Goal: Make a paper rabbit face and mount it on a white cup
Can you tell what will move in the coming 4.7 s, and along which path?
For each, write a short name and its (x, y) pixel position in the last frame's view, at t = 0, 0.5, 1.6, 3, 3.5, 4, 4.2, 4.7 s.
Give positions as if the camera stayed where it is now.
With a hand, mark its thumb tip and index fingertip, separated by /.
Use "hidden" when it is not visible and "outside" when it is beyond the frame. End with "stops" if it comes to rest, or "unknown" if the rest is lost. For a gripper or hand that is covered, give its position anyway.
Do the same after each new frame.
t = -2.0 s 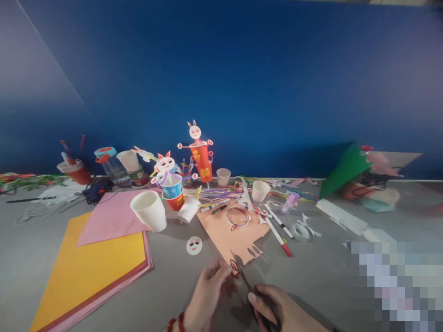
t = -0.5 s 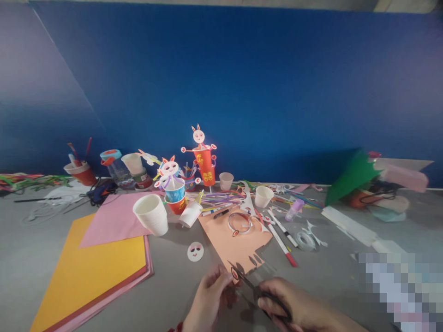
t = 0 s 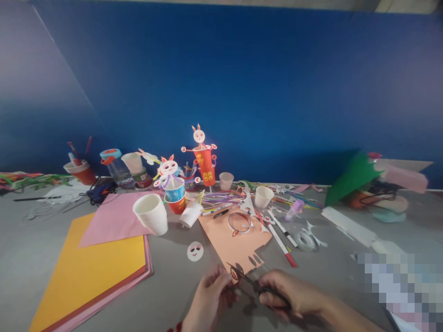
black-handled scissors: (257, 287) (257, 283) (256, 282) (256, 301) (256, 300) (256, 301) (255, 300) (253, 306)
right hand: (256, 299)/(265, 306) (257, 299)/(270, 295) (256, 299)/(270, 299) (251, 318)/(268, 323) (252, 319)/(271, 323) (252, 316)/(273, 320) (251, 316)/(273, 322) (249, 315)/outside

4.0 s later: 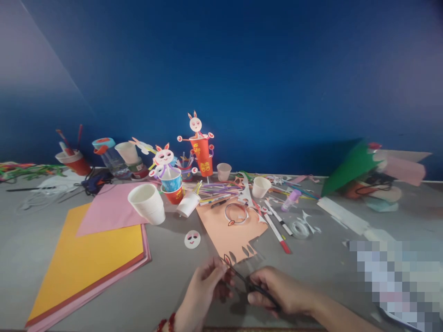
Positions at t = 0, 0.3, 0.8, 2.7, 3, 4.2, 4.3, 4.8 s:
black-handled scissors: (249, 285) (248, 284) (246, 289) hidden (242, 293) (239, 294) stops
right hand: (245, 298)/(265, 301) (244, 299)/(265, 303) (242, 298)/(253, 313) unknown

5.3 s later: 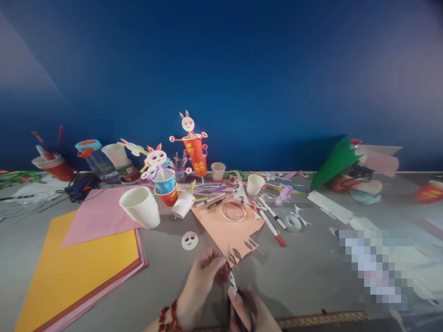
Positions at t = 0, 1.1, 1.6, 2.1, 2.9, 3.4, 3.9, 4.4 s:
black-handled scissors: (235, 292) (234, 290) (233, 289) (241, 273) (251, 253) (246, 248) stops
red-outlined paper rabbit ear: (231, 260) (230, 260) (227, 261) (223, 260) (207, 265) (228, 254) (230, 252) (230, 261)
left hand: (228, 257)/(224, 265) (226, 253)/(222, 262) (226, 253)/(219, 262) (226, 253)/(219, 261) (212, 259)/(208, 258) (229, 250)/(224, 248) (231, 252)/(228, 260) (229, 258)/(226, 266)

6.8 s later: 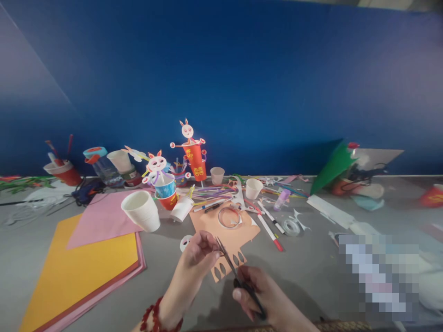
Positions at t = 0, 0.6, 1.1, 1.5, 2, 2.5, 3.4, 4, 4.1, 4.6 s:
black-handled scissors: (237, 278) (242, 250) (242, 249) (243, 249) (237, 258) (233, 271) (236, 270) (247, 264) (256, 261) (280, 253)
left hand: (223, 250)/(215, 246) (230, 255)/(228, 258) (226, 251)/(222, 252) (225, 251)/(220, 253) (225, 251)/(222, 255) (228, 252)/(224, 256) (229, 252)/(225, 254) (224, 251)/(221, 253) (224, 253)/(222, 255) (230, 253)/(227, 255)
right hand: (228, 294)/(244, 293) (226, 258)/(236, 256) unknown

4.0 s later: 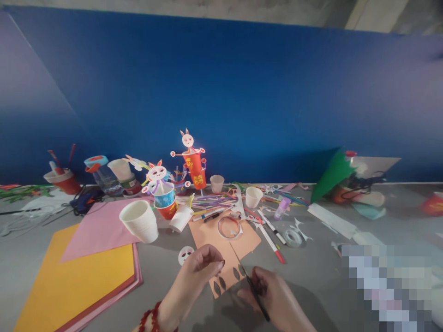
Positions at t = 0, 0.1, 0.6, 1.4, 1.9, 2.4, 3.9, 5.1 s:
black-handled scissors: (248, 279) (258, 274) (285, 266) (271, 286) stops
red-outlined paper rabbit ear: (223, 264) (225, 265) (241, 267) (237, 267) (226, 266) (208, 262) (202, 251) (203, 253)
red-outlined paper rabbit ear: hidden hidden hidden (334, 243) (329, 247) (233, 256) (215, 249) hidden
left hand: (224, 264)/(221, 266) (225, 266)/(222, 268) (231, 266)/(227, 268) (229, 269)/(226, 271) (225, 268)/(222, 269) (210, 257)/(212, 255) (200, 257)/(207, 255) (214, 245)/(222, 246)
right hand: (238, 294)/(256, 294) (251, 288)/(267, 291) (280, 275)/(288, 270) (339, 248)/(337, 251) (327, 246)/(329, 251) (235, 254)/(238, 258) (222, 251)/(217, 246) (243, 254)/(239, 255)

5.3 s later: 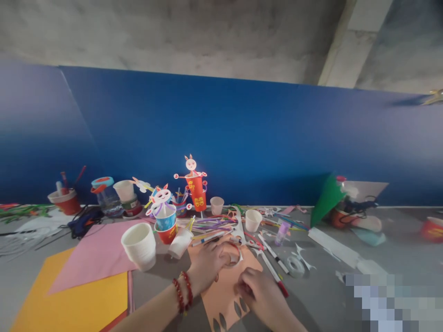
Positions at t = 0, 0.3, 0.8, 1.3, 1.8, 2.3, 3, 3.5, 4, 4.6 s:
white cup with yellow straws: (181, 244) (181, 244) (183, 242) (196, 248) (190, 256) (184, 270) (202, 277) (178, 255) (178, 256) (199, 264)
left hand: (220, 267)/(229, 267) (223, 266)/(229, 266) (181, 252)/(187, 234) (190, 261)/(183, 236) (184, 270)/(180, 244) (178, 264)/(184, 249) (204, 286)/(201, 255) (183, 260)/(180, 243) (184, 262)/(179, 245) (196, 263)/(197, 259)
right hand: (244, 287)/(241, 293) (244, 291)/(243, 298) (249, 288)/(248, 296) (238, 276)/(236, 280) (217, 247)/(215, 250) (216, 251)/(209, 254) (209, 290)/(207, 262) (221, 275)/(220, 265) (231, 274)/(229, 270) (204, 287)/(204, 295)

